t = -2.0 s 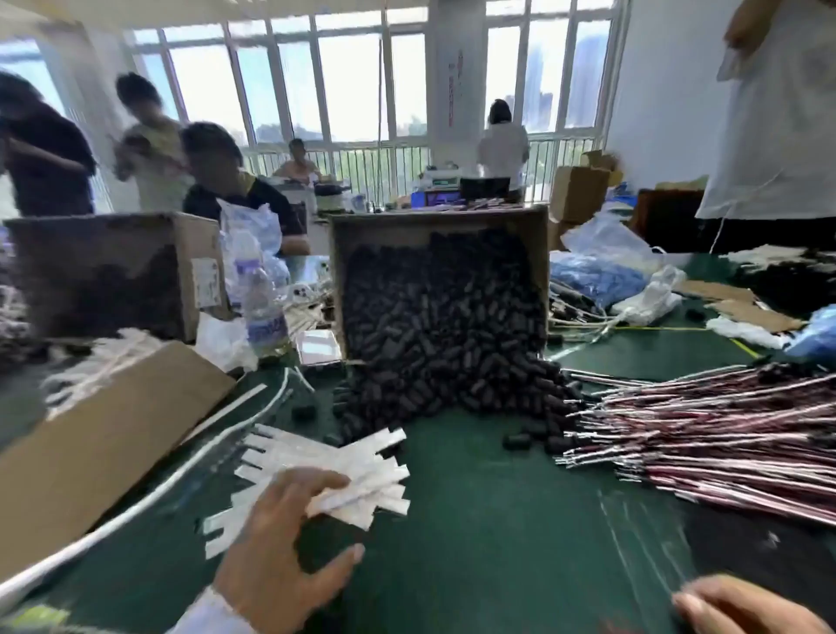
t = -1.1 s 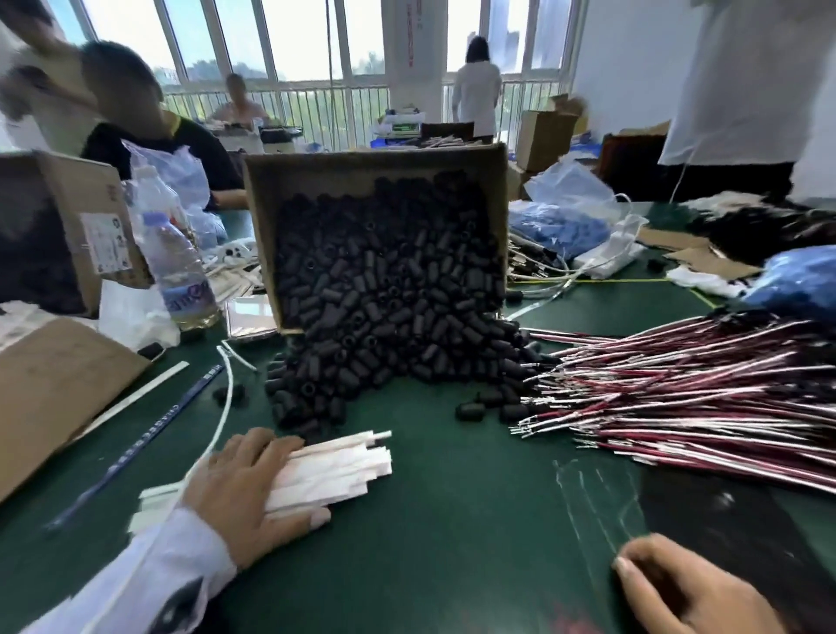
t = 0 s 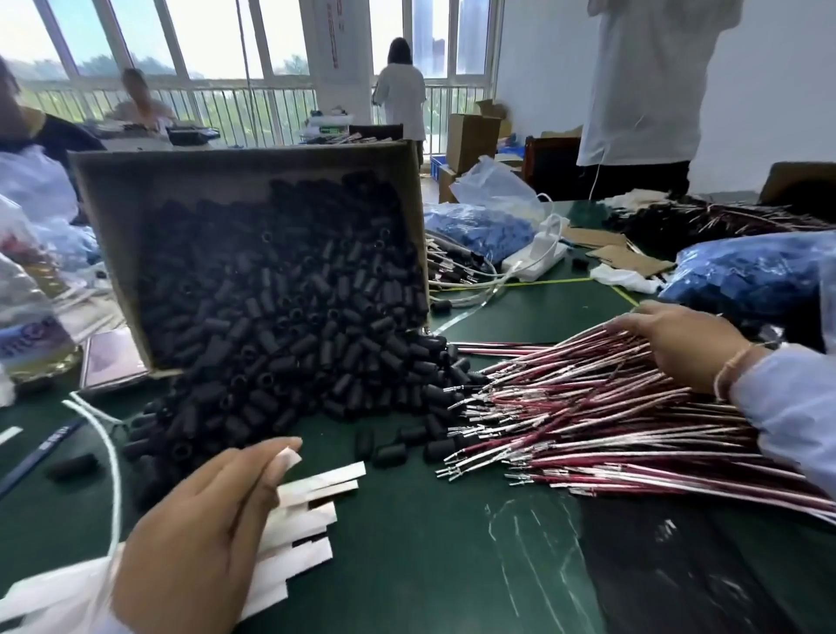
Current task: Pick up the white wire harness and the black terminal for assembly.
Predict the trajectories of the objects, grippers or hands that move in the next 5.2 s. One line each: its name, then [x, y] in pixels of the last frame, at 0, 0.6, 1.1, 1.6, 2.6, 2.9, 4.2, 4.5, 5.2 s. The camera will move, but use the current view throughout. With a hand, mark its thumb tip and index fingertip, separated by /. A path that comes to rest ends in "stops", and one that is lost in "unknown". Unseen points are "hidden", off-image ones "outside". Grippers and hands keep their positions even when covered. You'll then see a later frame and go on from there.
flat white sleeve: [281, 461] hidden hidden hidden [338, 472] [361, 476] [385, 486] [397, 489] [397, 482]
red and white wire harness: hidden [704, 363] hidden hidden [555, 435] [562, 455] [580, 477] [582, 488] [569, 497]
right hand: [655, 338]/[604, 327] [641, 368]/[661, 345] unknown

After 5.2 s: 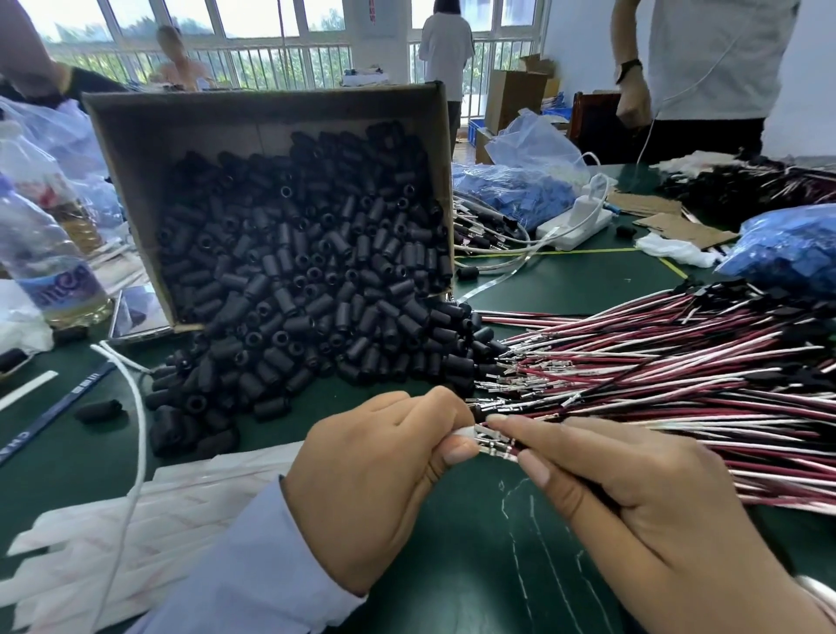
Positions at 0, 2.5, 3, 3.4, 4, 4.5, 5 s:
flat white sleeve: [398, 451] hidden [686, 528] [722, 551] [700, 531] [724, 546] [742, 542]
red and white wire harness: [594, 484] [534, 489] [592, 488] [618, 503] [629, 511] [652, 523] [661, 512]
black cylindrical terminal cap: hidden hidden [389, 380] [409, 452] [415, 454] [417, 460] [418, 476]
left hand: [474, 412]/[464, 435] [394, 402]/[373, 435] [404, 389]/[393, 383] [414, 468]/[421, 442] [424, 471]/[421, 452] [420, 478]/[424, 452] [423, 487]/[432, 464]
right hand: [530, 454]/[482, 429] [455, 488]/[480, 499] [479, 443]/[445, 423] [466, 464]/[442, 449] [479, 460]/[436, 399] [467, 462]/[438, 434] [463, 476]/[442, 454]

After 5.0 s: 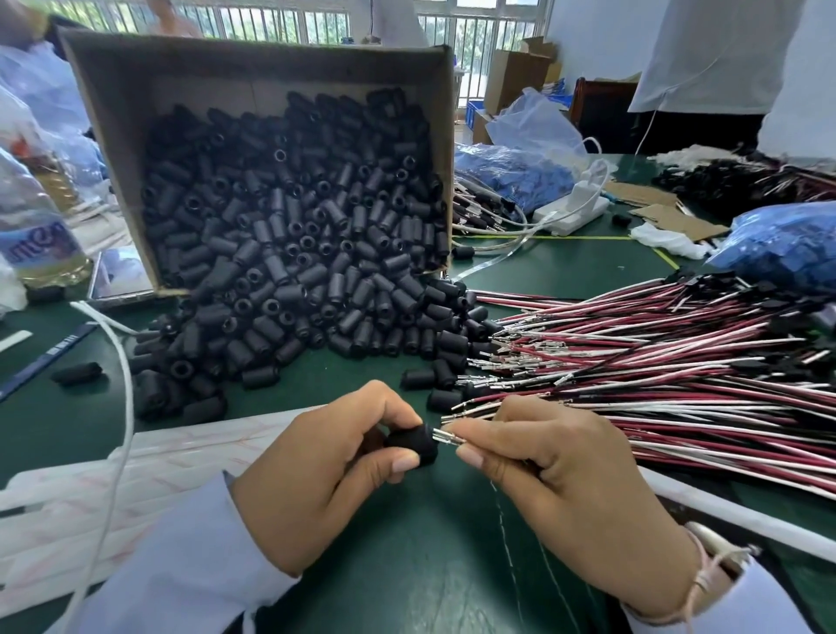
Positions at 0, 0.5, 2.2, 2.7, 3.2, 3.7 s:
right hand: [459, 445]/[437, 424] [462, 465]/[438, 456] unknown

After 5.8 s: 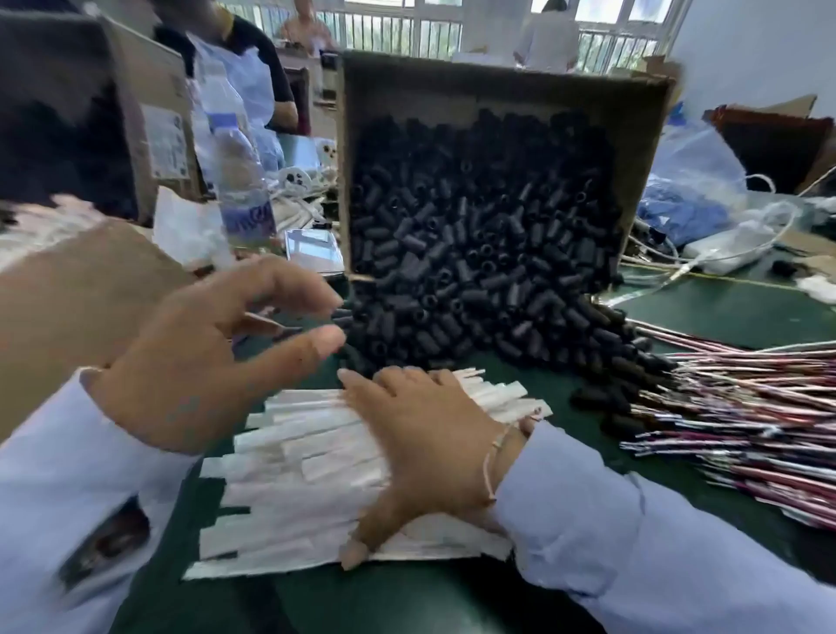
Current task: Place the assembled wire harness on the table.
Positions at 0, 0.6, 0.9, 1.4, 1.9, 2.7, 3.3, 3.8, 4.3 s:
bunch of flat white sleeves: [379, 431] [418, 390] stops
flat white sleeve: hidden [424, 518] [447, 475] [666, 500] [628, 483] [634, 492] outside outside [777, 468]
left hand: [344, 401]/[338, 347] [487, 524]/[437, 513] [525, 471]/[469, 483] [794, 548]/[727, 483] [731, 499]/[693, 501] [734, 520]/[699, 517] outside outside outside
right hand: [346, 552]/[333, 363] outside/[816, 512] outside outside outside outside outside unknown

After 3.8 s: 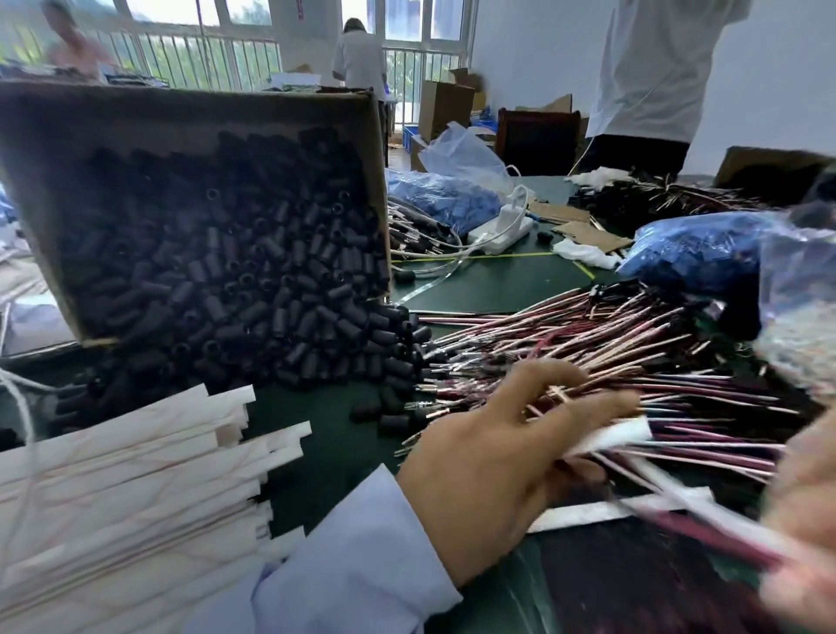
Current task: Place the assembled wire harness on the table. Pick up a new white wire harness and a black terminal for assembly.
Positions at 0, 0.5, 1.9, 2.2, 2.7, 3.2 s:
flat white sleeve: [529, 457] [474, 428] [440, 485] [368, 423] [303, 436] hidden
red and white wire harness: [643, 369] [635, 423] [593, 330] [550, 372] [524, 412] hidden
left hand: [594, 459]/[628, 398] [518, 407]/[544, 390] [527, 480]/[512, 443] [454, 421]/[426, 432] [355, 403]/[364, 418] unknown

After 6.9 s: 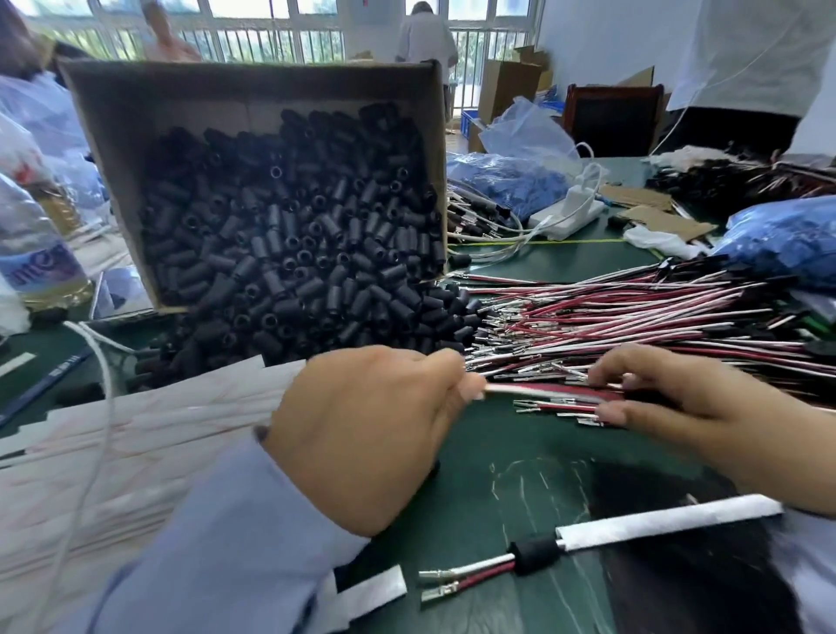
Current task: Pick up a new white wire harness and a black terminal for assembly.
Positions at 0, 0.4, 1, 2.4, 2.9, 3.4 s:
flat white sleeve: [669, 522] [669, 522] [669, 522] [753, 466] [735, 467] [748, 516]
red and white wire harness: [617, 529] [617, 529] [633, 561] [665, 449] [659, 457] [667, 515]
flat white sleeve: hidden [652, 395] [664, 498] hidden hidden [797, 542]
red and white wire harness: hidden [607, 393] [607, 507] [609, 542] stops
black cylindrical terminal cap: [419, 470] [419, 470] [435, 462] [451, 412] [448, 412] [496, 456]

